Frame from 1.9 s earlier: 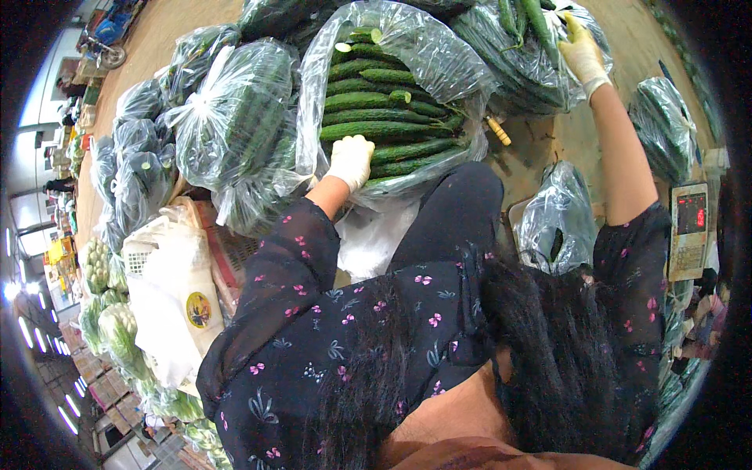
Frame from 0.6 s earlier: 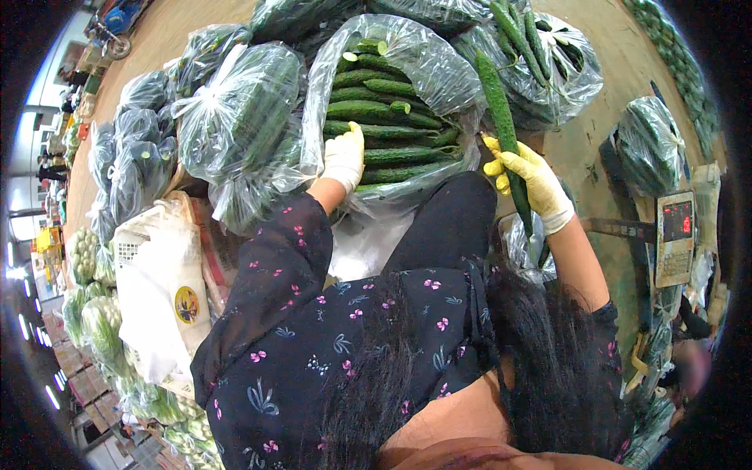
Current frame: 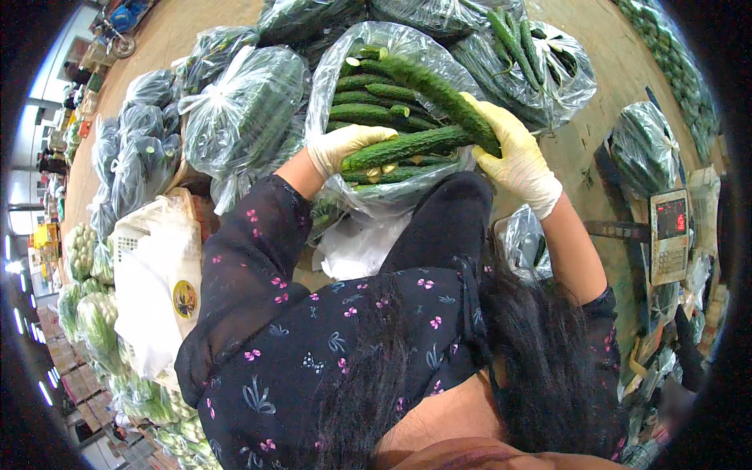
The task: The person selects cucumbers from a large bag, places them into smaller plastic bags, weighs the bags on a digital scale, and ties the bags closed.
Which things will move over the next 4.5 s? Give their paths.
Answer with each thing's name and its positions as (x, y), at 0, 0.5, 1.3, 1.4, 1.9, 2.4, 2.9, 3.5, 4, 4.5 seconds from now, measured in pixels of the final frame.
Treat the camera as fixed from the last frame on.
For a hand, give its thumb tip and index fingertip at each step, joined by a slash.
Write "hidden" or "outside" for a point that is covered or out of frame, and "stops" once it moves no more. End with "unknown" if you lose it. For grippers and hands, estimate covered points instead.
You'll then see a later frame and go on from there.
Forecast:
long curved cucumber: (447, 99) (464, 134) (470, 141) (473, 144) (524, 157) (580, 199) (631, 330) (550, 239) hidden hidden
thick green cucumber: (407, 146) (422, 169) (440, 177) (444, 180) (496, 188) (561, 192) (629, 314) (566, 234) hidden hidden
small clear plastic bag: (523, 243) (523, 243) (523, 243) (523, 243) (523, 243) (523, 243) (546, 249) (556, 243) stops
left hand: (392, 131)/(404, 148) (399, 133)/(419, 163) (402, 177)/(399, 166) (406, 183)/(401, 176) (400, 166)/(404, 178) (377, 90)/(372, 57) (523, 274)/(519, 253) (611, 197)/(619, 198) (479, 164)/(481, 143) (379, 144)/(381, 134)
right hand: (481, 145)/(473, 96) (482, 190)/(473, 165) (493, 197)/(497, 169) (497, 200)/(500, 172) (520, 216)/(515, 187) (567, 230)/(553, 199) (605, 301)/(624, 273) (563, 260)/(580, 244) (583, 295)/(598, 282) (595, 279)/(609, 261)

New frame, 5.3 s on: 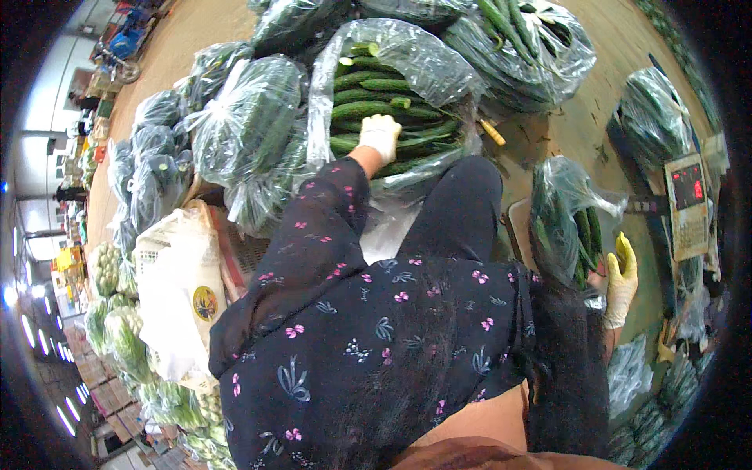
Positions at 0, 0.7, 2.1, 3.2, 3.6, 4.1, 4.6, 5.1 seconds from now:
small clear plastic bag: (568, 221) (568, 221) (568, 221) (568, 221) (569, 215) (575, 226) (572, 239) (574, 241)
bunch of three cucumbers: hidden (413, 141) (559, 175) (671, 287) (603, 231) hidden hidden hidden
left hand: (388, 151)/(390, 133) (401, 149)/(403, 144) (518, 115)/(556, 102) (606, 210)/(606, 136) (625, 155)/(624, 169) (623, 150)/(631, 154) (600, 189)/(601, 151) (517, 126)/(510, 91)
right hand: (611, 255)/(623, 236) (614, 245)/(624, 227) (591, 228)/(560, 179) (658, 286)/(673, 259) (585, 252)/(609, 244) (613, 289)/(626, 278) (603, 282)/(624, 268) (606, 304)/(633, 296)

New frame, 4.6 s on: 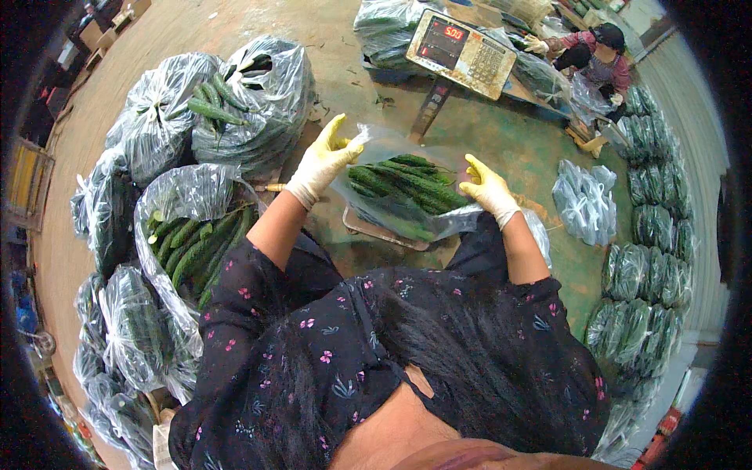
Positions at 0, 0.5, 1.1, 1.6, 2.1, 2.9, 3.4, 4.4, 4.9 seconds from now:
small clear plastic bag: (405, 190) (403, 192) (410, 193) (417, 177) (420, 179) (393, 189) (405, 194) (408, 200) (397, 196)
left hand: (361, 146)/(344, 117) (262, 181)/(244, 160) (375, 168)/(369, 169) (360, 88)/(379, 109) (394, 113)/(408, 124) (327, 122)/(337, 130) (439, 177)/(440, 148) (433, 216)/(435, 203) (434, 175)/(437, 181)
right hand: (462, 187)/(469, 158) (479, 199)/(495, 166) (475, 211)/(478, 199) (507, 146)/(498, 134) (485, 155)/(482, 133) (451, 147)/(435, 155) (455, 141)/(447, 146) (427, 177)/(421, 172) (440, 180)/(441, 170)

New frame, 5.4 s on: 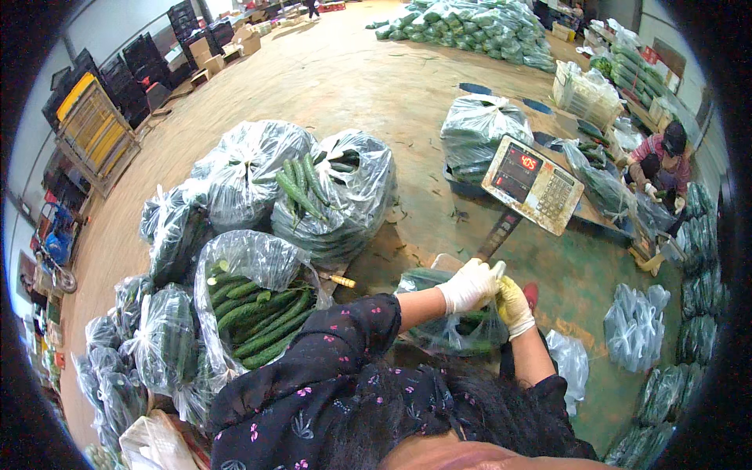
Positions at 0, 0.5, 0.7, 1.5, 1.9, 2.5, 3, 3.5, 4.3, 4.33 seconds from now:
small clear plastic bag: (450, 315) (450, 312) (455, 311) (445, 320) (452, 319) (434, 321) (442, 319) (434, 321) (438, 312) (441, 313)
left hand: (488, 291)/(494, 282) (444, 307)/(433, 311) (452, 293)/(446, 298) (437, 279)/(433, 292) (450, 270)/(458, 286) (466, 289)/(468, 300) (469, 320)/(478, 312) (457, 303)/(453, 300) (423, 338)/(417, 363) (421, 338)/(417, 364)
right hand: (493, 281)/(486, 277) (509, 300)/(512, 300) (514, 285)/(516, 288) (504, 296)/(504, 304) (509, 296)/(506, 302) (467, 305)/(470, 281) (492, 285)/(482, 284) (458, 275)/(449, 277) (433, 323)/(438, 316) (431, 322)/(437, 315)

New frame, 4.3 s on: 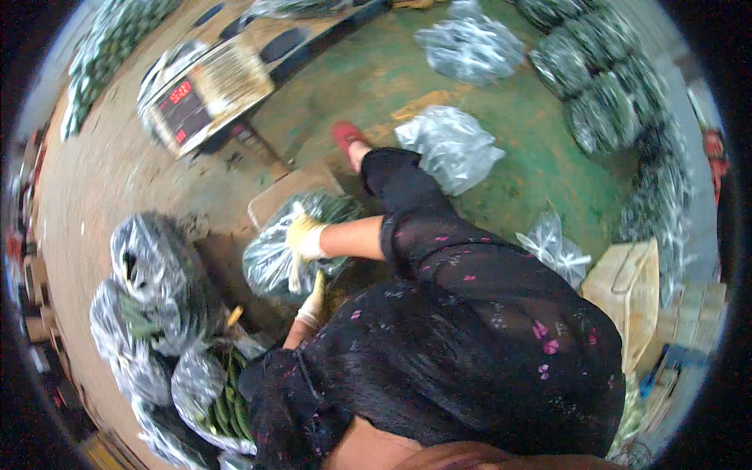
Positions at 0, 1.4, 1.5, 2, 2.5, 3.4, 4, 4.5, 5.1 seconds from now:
small clear plastic bag: (300, 244) (488, 114) (503, 120) (537, 157) (547, 164) hidden hidden hidden hidden
small clear plastic bag: hidden hidden hidden hidden hidden (351, 416) (351, 416) (360, 370) outside
left hand: (318, 272)/(346, 284) (232, 187)/(244, 180) (221, 217)/(229, 211) (232, 250)/(245, 256) (248, 241)/(252, 236) outside (356, 393)/(355, 392) (383, 370)/(386, 372) (332, 412)/(330, 406)
right hand: (306, 255)/(304, 245) (506, 78)/(500, 78) (523, 89)/(520, 92) (543, 163)/(546, 162) (479, 212)/(488, 201) (317, 202)/(298, 197) (350, 194)/(337, 191) (346, 203)/(333, 197) (279, 415)/(274, 415)

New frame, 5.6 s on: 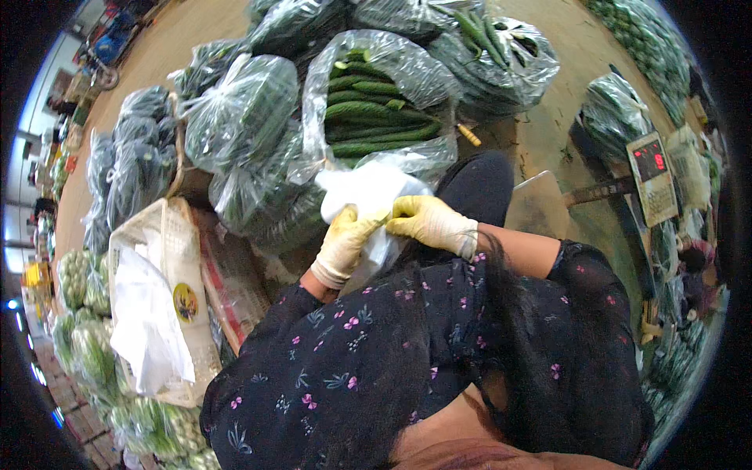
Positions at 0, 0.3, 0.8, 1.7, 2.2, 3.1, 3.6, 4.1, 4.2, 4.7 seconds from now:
small clear plastic bag: (374, 202) (387, 212) (531, 169) (576, 211) (550, 224) (524, 150) (520, 111) (555, 163) (561, 160) (537, 203)
pair of cucumbers: (472, 34) (472, 34) (472, 34) (472, 34) (472, 34) (475, 34) (534, 32) (645, 156) (593, 170) (536, 231)
left hand: (380, 212)/(381, 205) (381, 220)/(385, 202) (408, 190)/(404, 193) (550, 161)/(550, 170) (551, 196)/(549, 185) (529, 156)/(529, 160) (512, 122)/(519, 134) (510, 115)/(520, 128) (518, 113)/(526, 125) (515, 158)/(503, 152)
right hand: (385, 227)/(389, 228) (404, 214)/(409, 212) (580, 169)/(581, 179) (587, 242)/(590, 246) (569, 211)/(569, 201) (484, 66)/(504, 40) (533, 58)/(529, 55) (588, 164)/(598, 133) (542, 190)/(556, 157) (540, 255)/(552, 240)

